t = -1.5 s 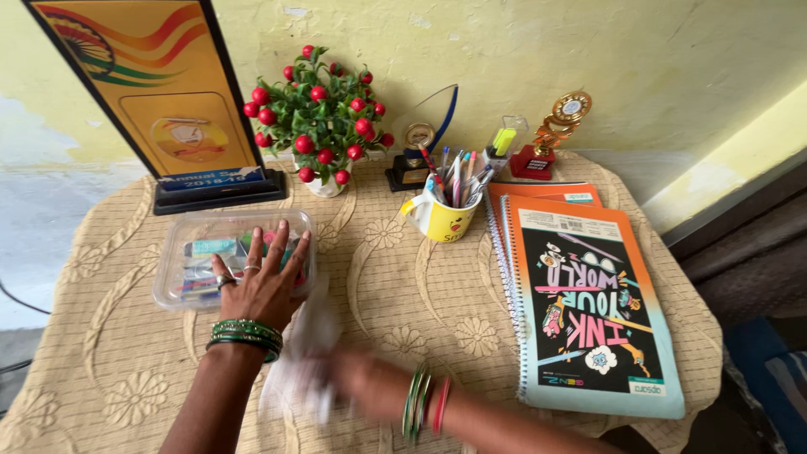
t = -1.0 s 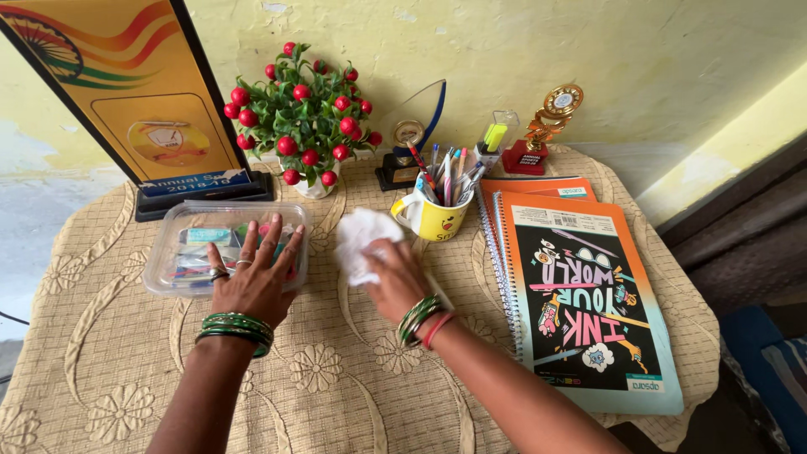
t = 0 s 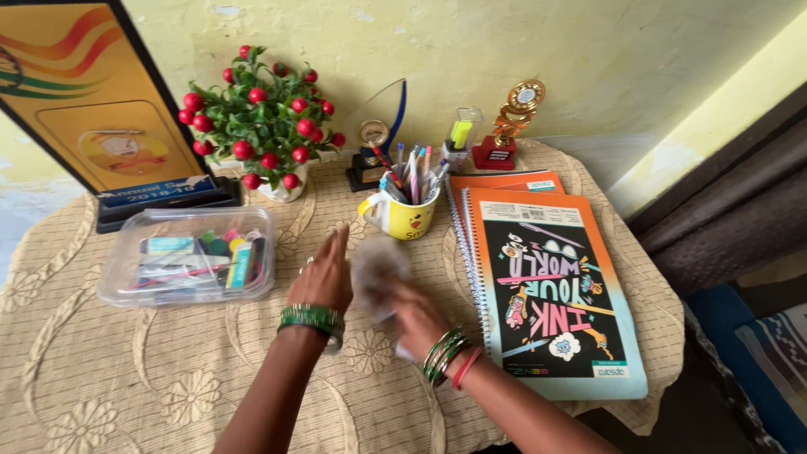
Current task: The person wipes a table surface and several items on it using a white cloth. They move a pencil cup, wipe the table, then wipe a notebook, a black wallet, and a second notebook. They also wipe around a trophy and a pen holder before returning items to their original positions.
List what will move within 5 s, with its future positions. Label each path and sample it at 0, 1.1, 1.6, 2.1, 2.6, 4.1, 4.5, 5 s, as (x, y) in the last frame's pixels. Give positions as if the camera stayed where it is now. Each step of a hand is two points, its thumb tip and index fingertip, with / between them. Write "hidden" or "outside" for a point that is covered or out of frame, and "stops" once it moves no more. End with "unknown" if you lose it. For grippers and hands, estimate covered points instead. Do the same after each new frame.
white cloth: (378, 275) (376, 262) (393, 285) (361, 294) (356, 267) (265, 422) (404, 273) (431, 285)
yellow mug of pens: (407, 212) (348, 225) (394, 223) (404, 217) (411, 211) stops
left hand: (342, 265)/(341, 227) (305, 220)/(293, 217) (357, 221)/(348, 218) (366, 209)/(360, 204) (292, 223)/(297, 204) (214, 267)/(219, 265) (306, 344)/(253, 274) (303, 345)/(251, 283)
right hand: (408, 318)/(369, 292) (364, 261)/(363, 239) (416, 311)/(378, 290) (383, 317)/(355, 305) (373, 290)/(343, 270) (300, 426)/(267, 418) (398, 313)/(395, 278) (422, 329)/(430, 285)

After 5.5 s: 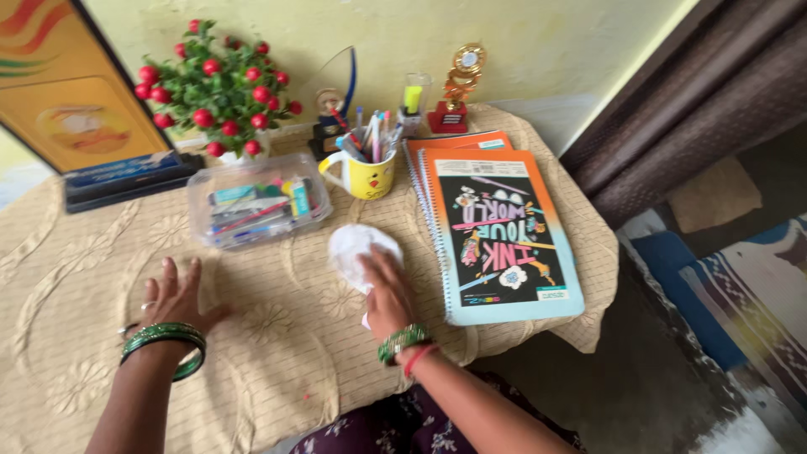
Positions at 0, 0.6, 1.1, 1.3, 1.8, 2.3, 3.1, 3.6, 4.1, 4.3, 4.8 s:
white cloth: (361, 255) (259, 279) (145, 324) outside (302, 273) (458, 251) (505, 275) (502, 277) (340, 302) (267, 328) (164, 368)
"Ink Your World" spiral notebook: (498, 233) (498, 233) (498, 233) (498, 233) (498, 233) (498, 233) (485, 257) (473, 258) (262, 308) (160, 351) (30, 396)
left hand: (239, 310)/(196, 258) (138, 322)/(136, 289) (84, 311)/(75, 304) (98, 316)/(87, 305) (237, 293)/(233, 278) (410, 254)/(406, 244) (447, 252)/(419, 239) (415, 255)/(392, 222) (177, 317)/(150, 275) (79, 366)/(51, 327) outside
right hand: (374, 289)/(360, 256) (276, 312)/(249, 289) (195, 372)/(134, 348) (152, 427)/(109, 439) (349, 285)/(312, 269) (468, 228)/(486, 220) (525, 251)/(538, 251) (520, 239)/(520, 238) (352, 252)/(359, 226) (273, 279)/(282, 247) (162, 315)/(183, 271)

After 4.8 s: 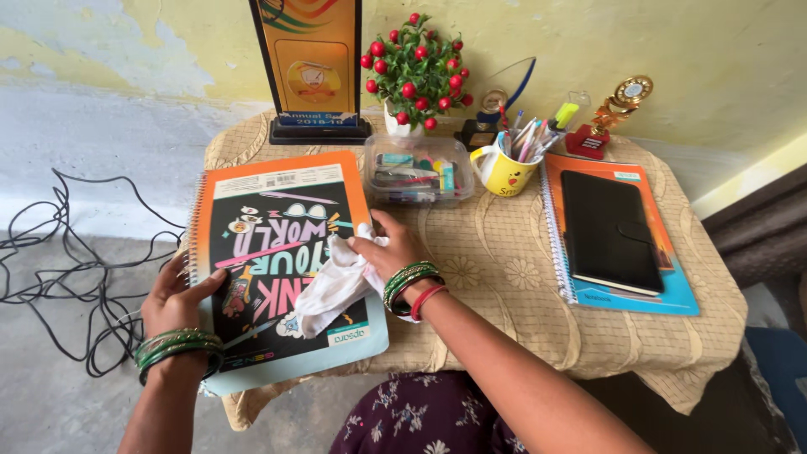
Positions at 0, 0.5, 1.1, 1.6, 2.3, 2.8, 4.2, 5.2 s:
white cloth: (338, 285) (329, 291) (322, 284) (323, 308) (372, 297) (409, 287) (583, 298) (319, 297)
"Ink Your World" spiral notebook: (284, 265) (288, 270) (286, 238) (286, 241) (269, 236) (265, 241) stops
black wallet: (610, 231) (610, 231) (610, 231) (610, 231) (610, 231) (610, 231) (564, 263) (287, 233)
left hand: (219, 277)/(195, 251) (227, 268)/(204, 254) (244, 259)/(220, 224) (285, 263)/(242, 229) (345, 308)/(319, 251) (367, 291)/(343, 243) (532, 256)/(519, 234) (243, 242)/(227, 225)
right hand: (352, 243)/(367, 216) (342, 256)/(363, 220) (336, 251)/(354, 217) (329, 271)/(331, 241) (377, 264)/(383, 251) (416, 259)/(422, 256) (609, 272)/(608, 277) (331, 261)/(354, 216)

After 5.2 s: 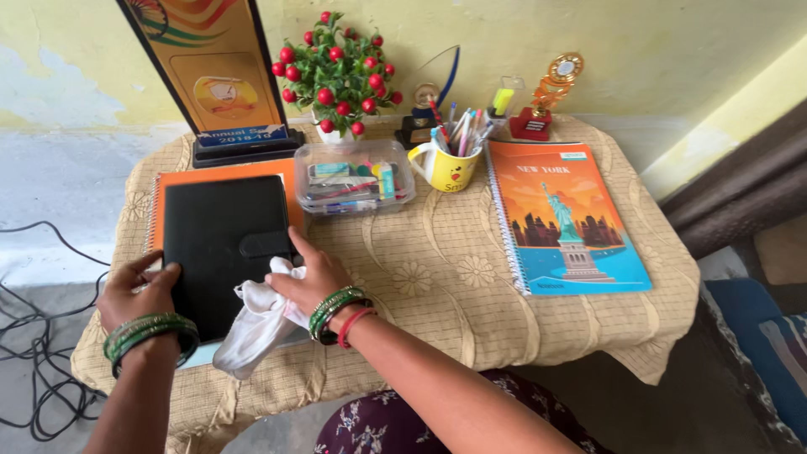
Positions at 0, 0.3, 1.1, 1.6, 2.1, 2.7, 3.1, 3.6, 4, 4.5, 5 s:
white cloth: (262, 322) (263, 322) (271, 327) (280, 321) (395, 260) (540, 220) (533, 238) (566, 235) (610, 233) (563, 203) (491, 169)
black wallet: (227, 255) (233, 251) (240, 253) (242, 247) (234, 256) stops
"New York" spiral notebook stack: (565, 216) (565, 216) (565, 216) (565, 216) (565, 216) (565, 216) (554, 230) (528, 248) (512, 288) (522, 298) (522, 290)
left hand: (174, 274)/(153, 257) (189, 281)/(179, 253) (204, 289)/(188, 255) (213, 278)/(192, 246) (351, 242)/(362, 228) (492, 249)/(492, 235) (501, 252)/(481, 247) (476, 255)/(466, 253) (451, 283)/(436, 276) (524, 264)/(515, 213) (525, 274)/(510, 205)
right hand: (269, 282)/(293, 229) (266, 286)/(284, 237) (275, 293)/(293, 237) (287, 282)/(290, 253) (412, 228)/(415, 230) (564, 199)/(573, 197) (557, 226)/(567, 226) (577, 247)/(576, 222) (626, 276)/(602, 235) (551, 214)/(521, 190) (504, 193)/(488, 173)

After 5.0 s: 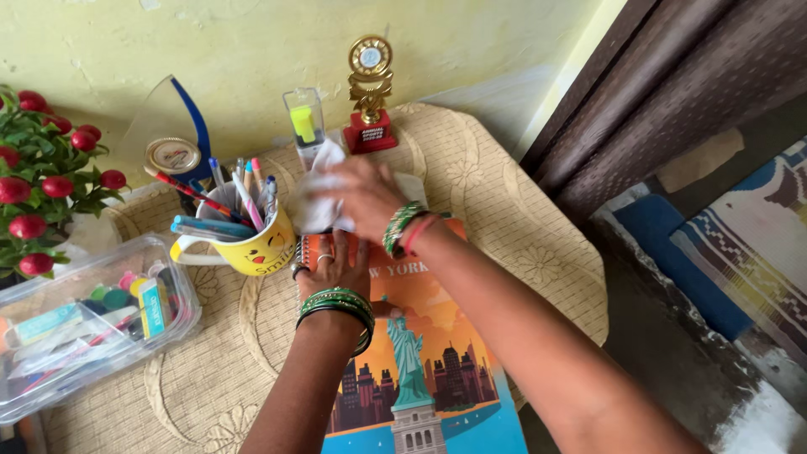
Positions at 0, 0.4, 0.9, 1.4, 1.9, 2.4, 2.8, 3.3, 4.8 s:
white cloth: (328, 189) (520, 155) (468, 163) (424, 218) (453, 247) (471, 263) (514, 256) (472, 286) (353, 250)
"New York" spiral notebook stack: (403, 347) (402, 345) (401, 343) (403, 348) (386, 323) (389, 327) (391, 329) (391, 344) (474, 259)
left hand: (402, 323)/(361, 233) (402, 322)/(361, 226) (402, 323)/(360, 228) (398, 310)/(376, 240) (449, 329)/(435, 257) (457, 330)/(438, 256) (412, 318)/(395, 260) (346, 335)/(289, 297) (314, 249)/(309, 240)
right hand: (356, 213)/(325, 196) (520, 185)/(529, 164) (483, 175)/(497, 167) (445, 233)/(433, 217) (488, 294)/(462, 257) (498, 307)/(474, 279) (534, 269)/(527, 249) (457, 304)/(474, 275) (345, 311)/(334, 270)

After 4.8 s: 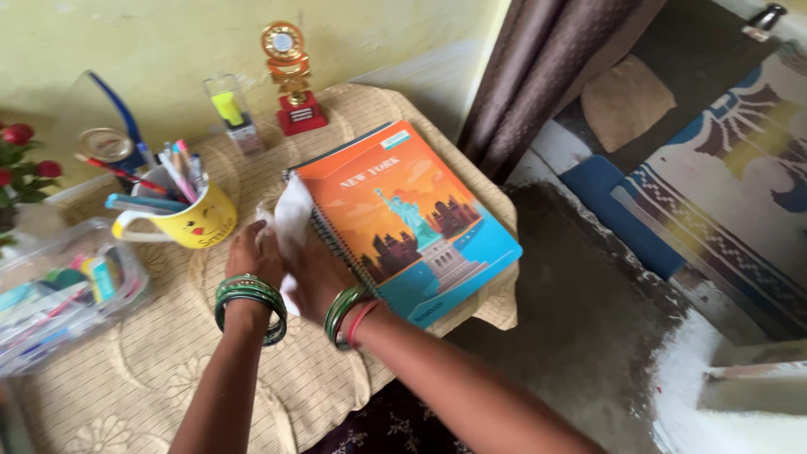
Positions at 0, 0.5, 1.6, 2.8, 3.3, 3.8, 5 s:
white cloth: (290, 227) (300, 279) (410, 388) (417, 246) (395, 280) (381, 303) (395, 304)
"New York" spiral notebook stack: (403, 224) (403, 224) (403, 224) (350, 201) stops
left hand: (262, 234)/(258, 227) (252, 287)/(260, 260) (265, 319)/(263, 281) (338, 261)/(301, 224) (355, 295)/(337, 242) (355, 332)/(344, 254) (350, 341)/(331, 264)
right hand: (289, 283)/(273, 246) (332, 281)/(325, 269) (428, 404)/(404, 376) (426, 228)/(442, 212) (430, 319)/(410, 304) (416, 341)/(383, 330) (416, 324)/(394, 317)

